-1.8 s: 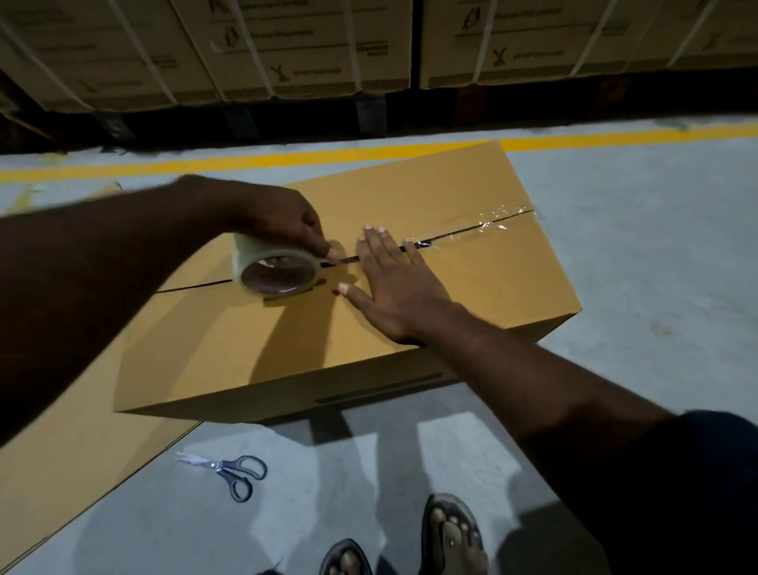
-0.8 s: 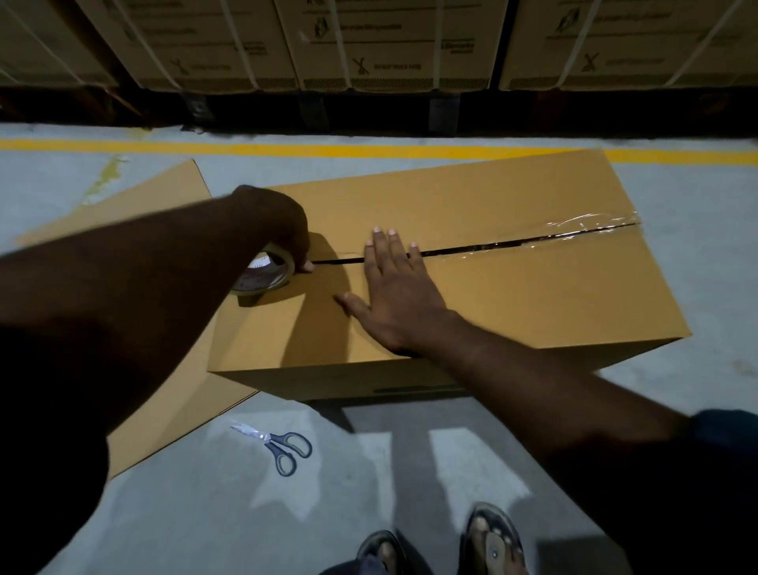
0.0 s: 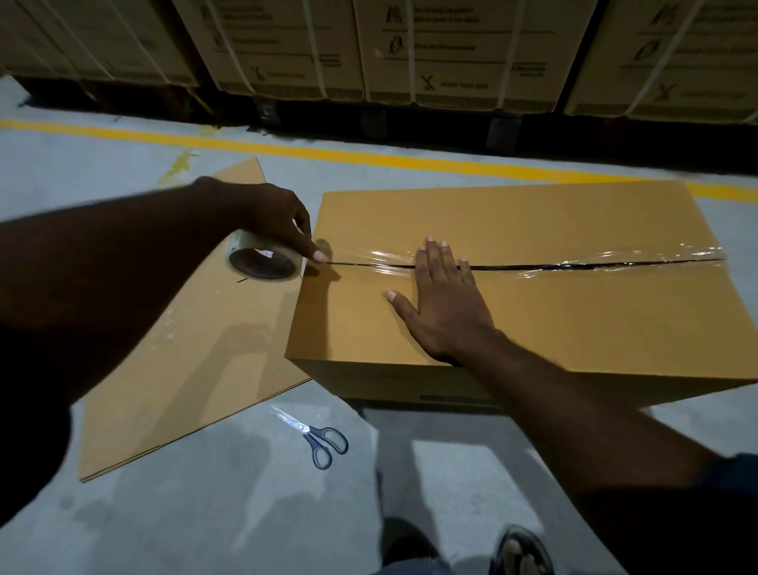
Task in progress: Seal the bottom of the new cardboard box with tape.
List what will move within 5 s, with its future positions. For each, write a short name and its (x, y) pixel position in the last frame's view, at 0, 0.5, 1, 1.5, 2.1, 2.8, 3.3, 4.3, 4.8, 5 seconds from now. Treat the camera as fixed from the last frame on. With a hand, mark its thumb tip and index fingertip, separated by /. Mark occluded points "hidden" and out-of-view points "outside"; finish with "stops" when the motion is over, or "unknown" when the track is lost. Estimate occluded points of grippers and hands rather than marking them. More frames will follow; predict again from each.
roll of clear packing tape: (264, 256) (269, 272) (258, 277) (250, 279) (264, 303) (261, 314) (228, 316) (237, 320) (195, 299) (190, 295)
blue-handled scissors: (313, 434) (313, 434) (313, 434) (313, 434) (313, 434) (313, 434) (313, 434) (314, 436) (319, 411) (308, 388)
left hand: (325, 261)/(305, 248) (327, 268)/(305, 253) (320, 262)/(307, 251) (287, 271)/(294, 262) (302, 305)/(309, 283) (300, 291)/(287, 304) (280, 285)/(268, 299) (290, 287)/(288, 296) (267, 265)/(265, 269) (265, 268)/(260, 269)
right hand: (394, 289)/(424, 244) (394, 291)/(425, 246) (296, 287)/(322, 242) (280, 305)/(320, 241) (305, 329)/(321, 263) (308, 325)/(326, 280) (263, 467)/(265, 469) (327, 444)/(333, 437) (284, 451)/(309, 445) (284, 426)/(284, 430)

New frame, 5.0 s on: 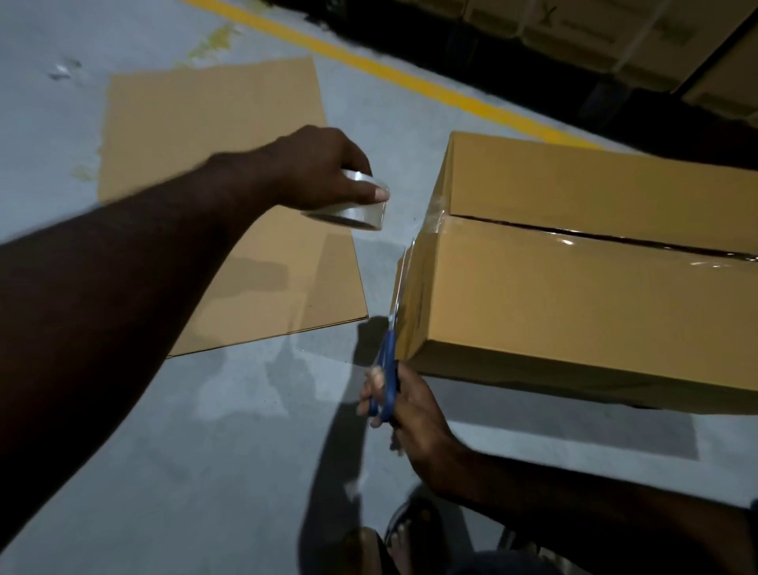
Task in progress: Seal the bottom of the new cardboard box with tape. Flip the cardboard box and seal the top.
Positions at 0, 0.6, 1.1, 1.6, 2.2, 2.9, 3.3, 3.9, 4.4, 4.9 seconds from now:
assembled brown cardboard box: (580, 270) (580, 270) (580, 270) (580, 270) (580, 270) (580, 270) (580, 270) (580, 270) (633, 280) (621, 271)
roll of clear packing tape: (349, 203) (345, 202) (339, 228) (319, 237) (334, 286) (276, 366) (317, 429) stops
blue-handled scissors: (390, 341) (373, 271) (383, 275) (378, 275) (331, 374) (341, 384) stops
left hand: (389, 191)/(371, 191) (380, 191)/(360, 189) (370, 206)/(381, 178) (334, 205)/(353, 202) (330, 266)/(345, 249) (301, 386)/(305, 367) (354, 287)/(351, 272) (472, 212)/(441, 198) (502, 157)/(455, 142) (495, 147)/(456, 123)
right hand: (369, 380)/(365, 383) (350, 290)/(346, 317) (360, 292)/(347, 313) (355, 297)/(348, 318) (336, 402)/(350, 403) (334, 403)/(322, 379) (446, 260)/(458, 207) (440, 267)/(453, 204) (423, 335)/(438, 294) (469, 311)/(477, 325)

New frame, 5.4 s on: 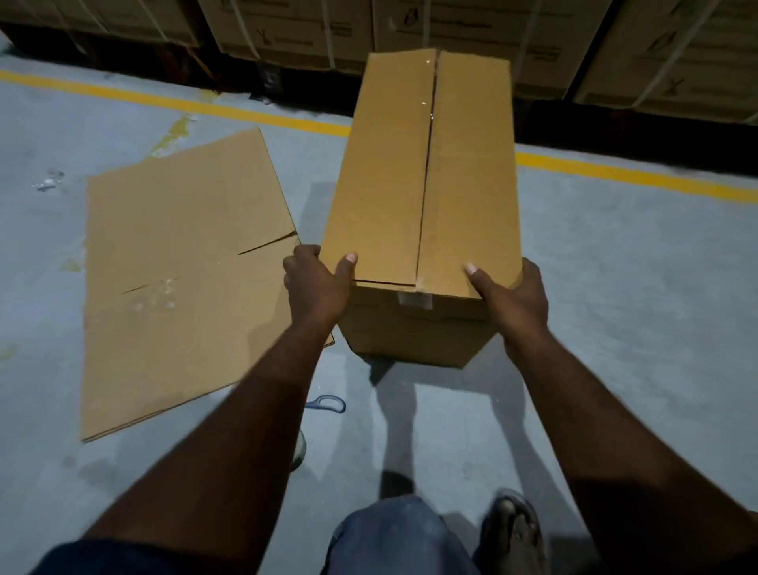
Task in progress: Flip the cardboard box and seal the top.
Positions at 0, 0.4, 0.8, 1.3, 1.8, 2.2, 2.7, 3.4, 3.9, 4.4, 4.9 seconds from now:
roll of clear packing tape: (297, 451) (297, 451) (297, 451) (270, 441) (287, 413) (294, 394) (309, 371) (317, 365) (320, 357) (324, 356) (323, 349)
left hand: (349, 252)/(315, 250) (343, 256)/(320, 256) (281, 343)/(280, 345) (297, 435)/(289, 443) (284, 399)/(294, 403) (284, 374)/(303, 384) (297, 354)/(315, 360) (307, 330)/(323, 336) (312, 340)/(335, 344) (318, 344)/(331, 345) (321, 323)/(332, 338)
right hand: (468, 261)/(509, 254) (465, 262)/(505, 237) (312, 374)/(301, 355) (316, 425)/(313, 410) (296, 406)/(288, 395) (301, 389)/(296, 368) (319, 372)/(310, 363) (319, 399)/(312, 329) (324, 353)/(321, 330) (326, 392)/(321, 322) (322, 377)/(324, 316)

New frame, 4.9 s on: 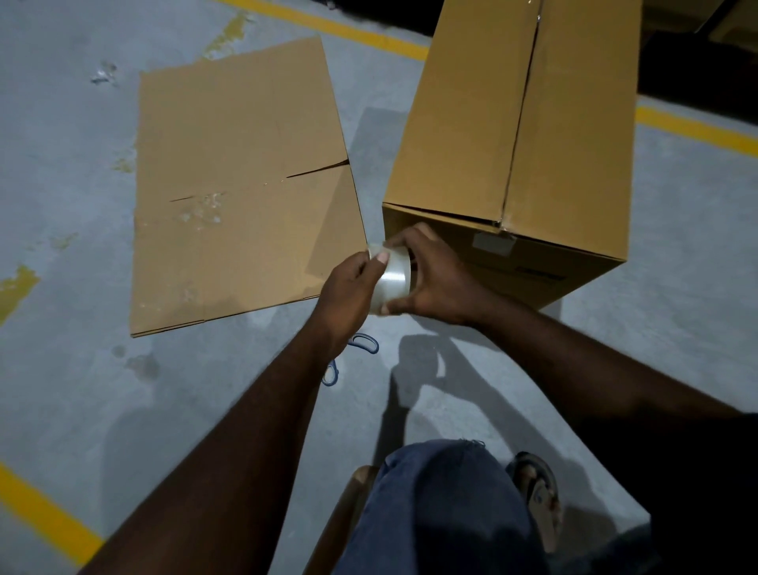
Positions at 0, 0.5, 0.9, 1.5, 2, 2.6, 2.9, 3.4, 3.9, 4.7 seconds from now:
roll of clear packing tape: (390, 279) (395, 278) (400, 269) (391, 269) (396, 267) (396, 242) (397, 240) (399, 215) (404, 199) (407, 182)
left hand: (388, 251)/(396, 270) (392, 264)/(404, 270) (395, 269)/(404, 262) (387, 275)/(395, 271) (397, 273)/(403, 267) (400, 254)/(406, 243) (404, 252)/(408, 245) (409, 224)/(410, 217) (396, 193)/(400, 191) (401, 210)/(415, 175)
right hand: (379, 309)/(388, 246) (386, 317)/(386, 237) (405, 247)/(405, 240) (403, 246)/(405, 245) (410, 239)/(413, 245) (424, 220)/(421, 223) (429, 220)/(427, 220) (412, 197)/(394, 206) (421, 200)/(397, 196) (425, 195)/(406, 180)

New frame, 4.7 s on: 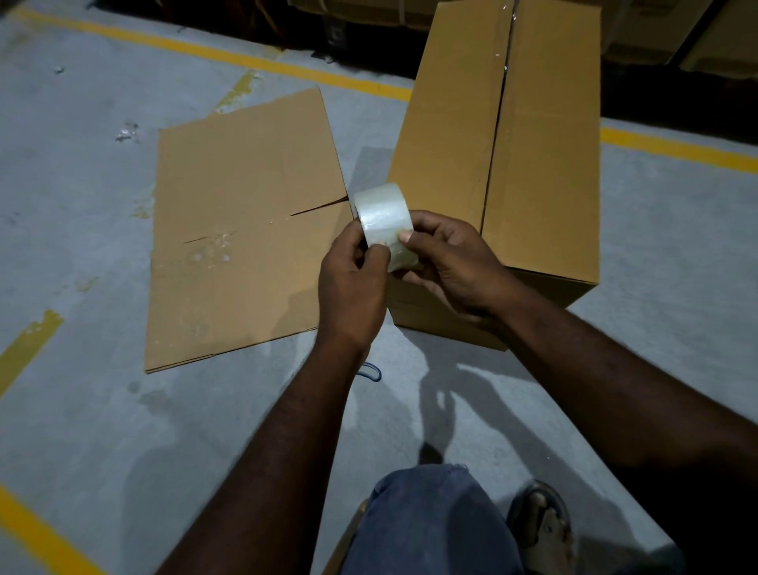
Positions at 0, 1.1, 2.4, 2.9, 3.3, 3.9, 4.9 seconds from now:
roll of clear packing tape: (385, 225) (397, 222) (443, 181) (457, 177) (459, 176) (466, 173) (463, 169)
left hand: (379, 251)/(391, 219) (370, 257)/(380, 204) (393, 209)/(408, 209) (397, 190)/(417, 202) (398, 194)/(424, 214) (394, 185)/(424, 207) (418, 219)/(439, 220)
right hand: (402, 236)/(384, 223) (398, 227)/(396, 217) (400, 216)/(418, 182) (416, 211)/(441, 174) (415, 211)/(441, 174) (449, 179)/(463, 158) (437, 196)/(447, 176)

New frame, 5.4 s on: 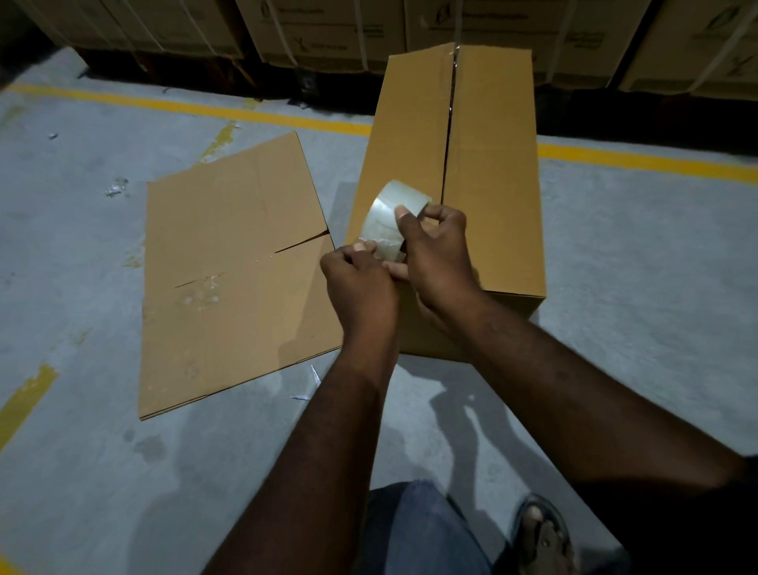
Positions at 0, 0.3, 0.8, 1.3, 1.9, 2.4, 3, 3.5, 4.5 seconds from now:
roll of clear packing tape: (394, 218) (399, 239) (386, 258) (391, 274) (398, 281) (411, 322) (446, 298) stops
left hand: (353, 246)/(365, 250) (366, 250)/(372, 249) (358, 235)/(360, 239) (381, 224)/(396, 228) (397, 268)/(391, 253) (418, 302)/(423, 293) (472, 288)/(461, 282) (468, 287)/(463, 288) (463, 288)/(455, 284)
right hand: (400, 207)/(417, 210) (408, 204)/(406, 202) (374, 275)/(370, 241) (419, 218)/(407, 227) (515, 233)/(506, 237) (544, 265)/(555, 265) (560, 292)/(563, 295) (546, 290)/(556, 279) (532, 301)/(518, 272)

